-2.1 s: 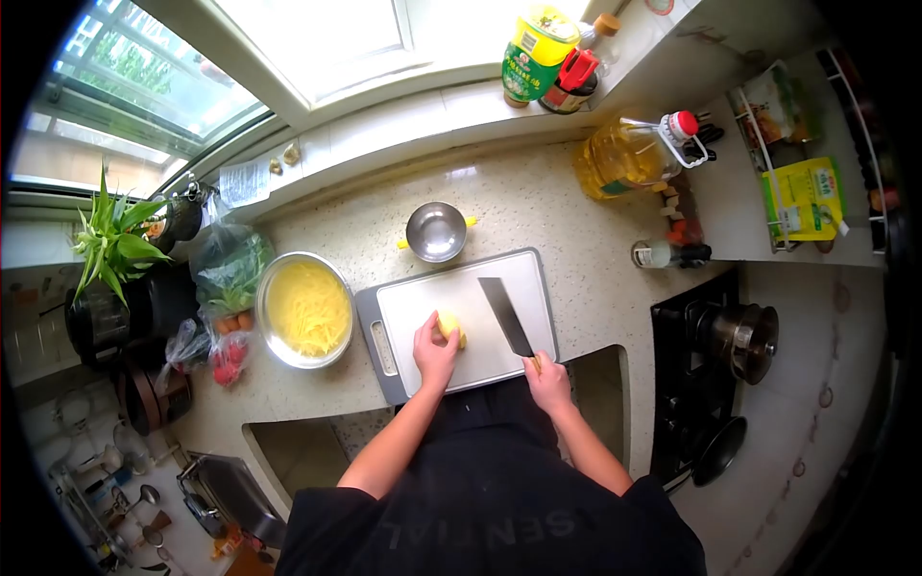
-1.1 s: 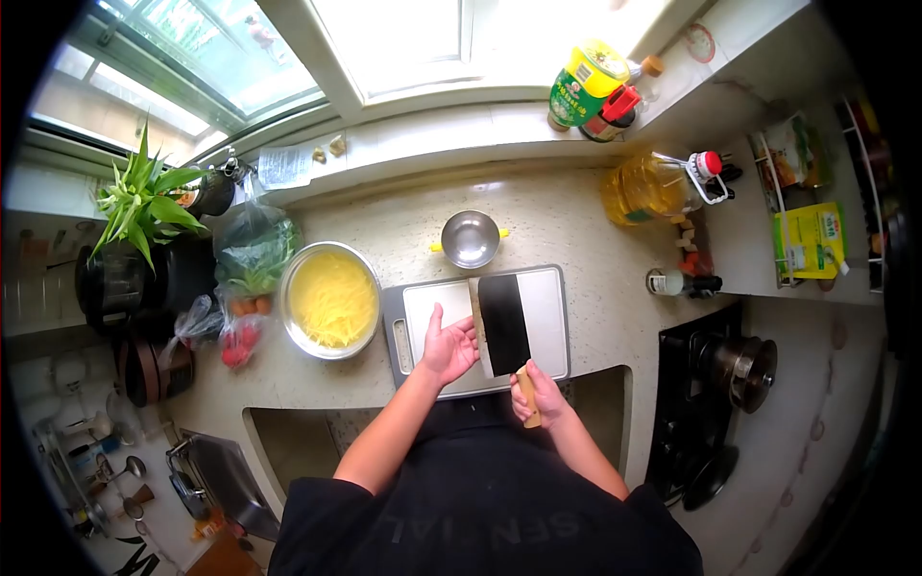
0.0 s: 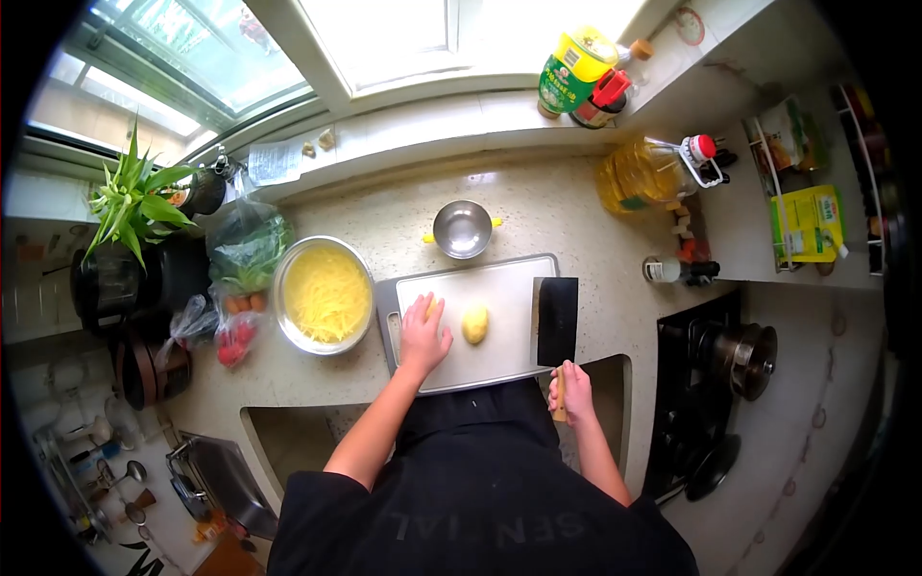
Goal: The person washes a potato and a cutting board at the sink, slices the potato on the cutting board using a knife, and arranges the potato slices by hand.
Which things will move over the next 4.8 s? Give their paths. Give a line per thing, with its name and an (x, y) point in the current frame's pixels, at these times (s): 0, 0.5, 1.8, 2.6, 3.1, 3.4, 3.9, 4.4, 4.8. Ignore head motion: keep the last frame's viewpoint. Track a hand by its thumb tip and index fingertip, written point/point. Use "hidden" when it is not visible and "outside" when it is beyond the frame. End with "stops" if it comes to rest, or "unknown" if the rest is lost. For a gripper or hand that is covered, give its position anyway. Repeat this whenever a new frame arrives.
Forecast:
cleaver with wooden handle: (556, 334) (533, 335) (513, 345) (505, 334) (508, 336) (512, 343) (513, 347) (509, 341) (503, 332)
left hand: (447, 330)/(442, 301) (474, 340)/(488, 315) (484, 334)/(485, 314) stops
right hand: (567, 360)/(555, 375) (546, 371)/(551, 379) (531, 377)/(541, 379) (521, 365)/(533, 371) (525, 366)/(535, 371) (528, 371)/(537, 378) (530, 376)/(539, 380) (526, 372)/(536, 378) (518, 363)/(528, 370)

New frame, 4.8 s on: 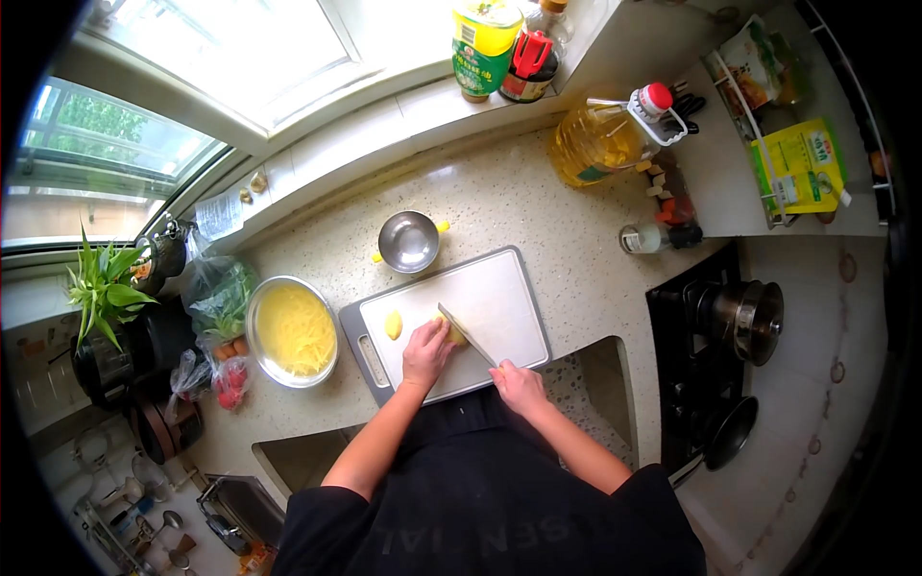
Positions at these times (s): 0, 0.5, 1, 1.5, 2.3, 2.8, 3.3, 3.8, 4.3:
right hand: (491, 370)/(504, 374) (499, 372)/(512, 376) (505, 383)/(512, 383) (498, 385)/(510, 388) (497, 372)/(508, 376) (503, 378)/(513, 380) (499, 384)/(508, 386) (491, 380)/(503, 385) (495, 369)/(505, 373)

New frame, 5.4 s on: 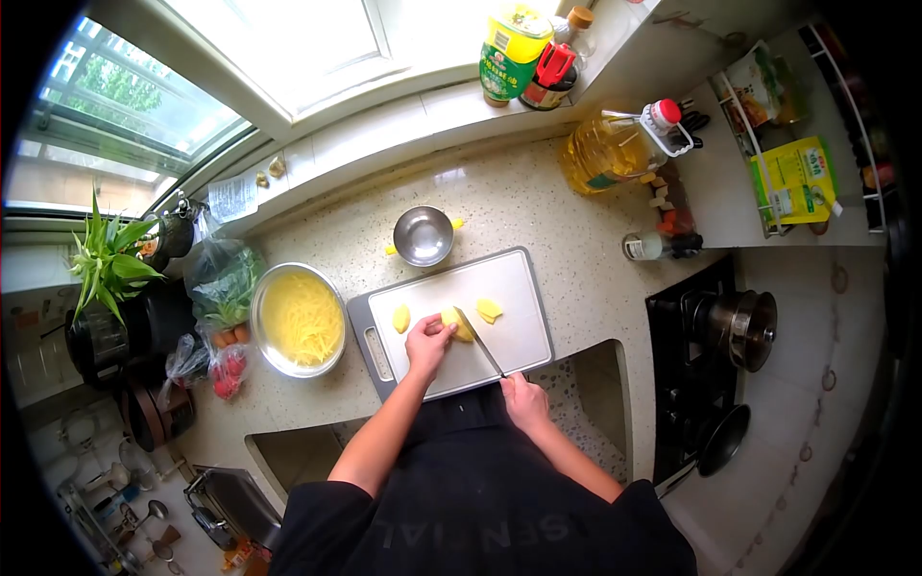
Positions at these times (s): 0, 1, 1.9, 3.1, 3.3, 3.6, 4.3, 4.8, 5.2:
right hand: (503, 380)/(511, 382) (509, 362)/(517, 370) (500, 379)/(509, 382) (506, 371)/(514, 375) (503, 377)/(510, 380) (501, 379)/(508, 382) (494, 366)/(503, 371) (503, 371)/(510, 377) (501, 378)/(507, 380)

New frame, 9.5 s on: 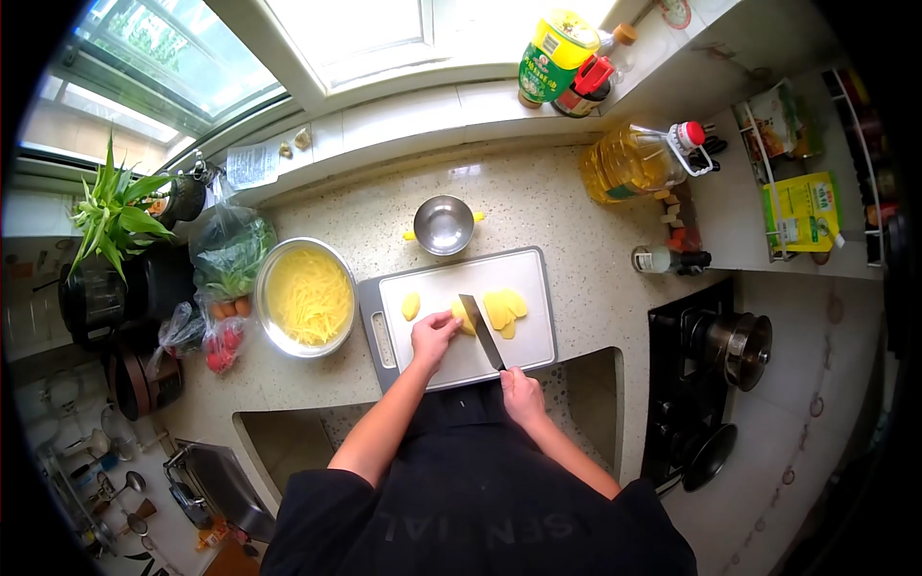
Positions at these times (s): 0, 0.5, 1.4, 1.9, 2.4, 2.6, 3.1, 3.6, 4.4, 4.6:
right hand: (502, 372)/(507, 378) (498, 369)/(504, 374) (511, 355)/(518, 364) (502, 370)/(510, 377) (501, 371)/(510, 378) (501, 371)/(510, 378) (495, 366)/(503, 373) (499, 357)/(507, 365) (501, 371)/(509, 378) (500, 373)/(509, 380)

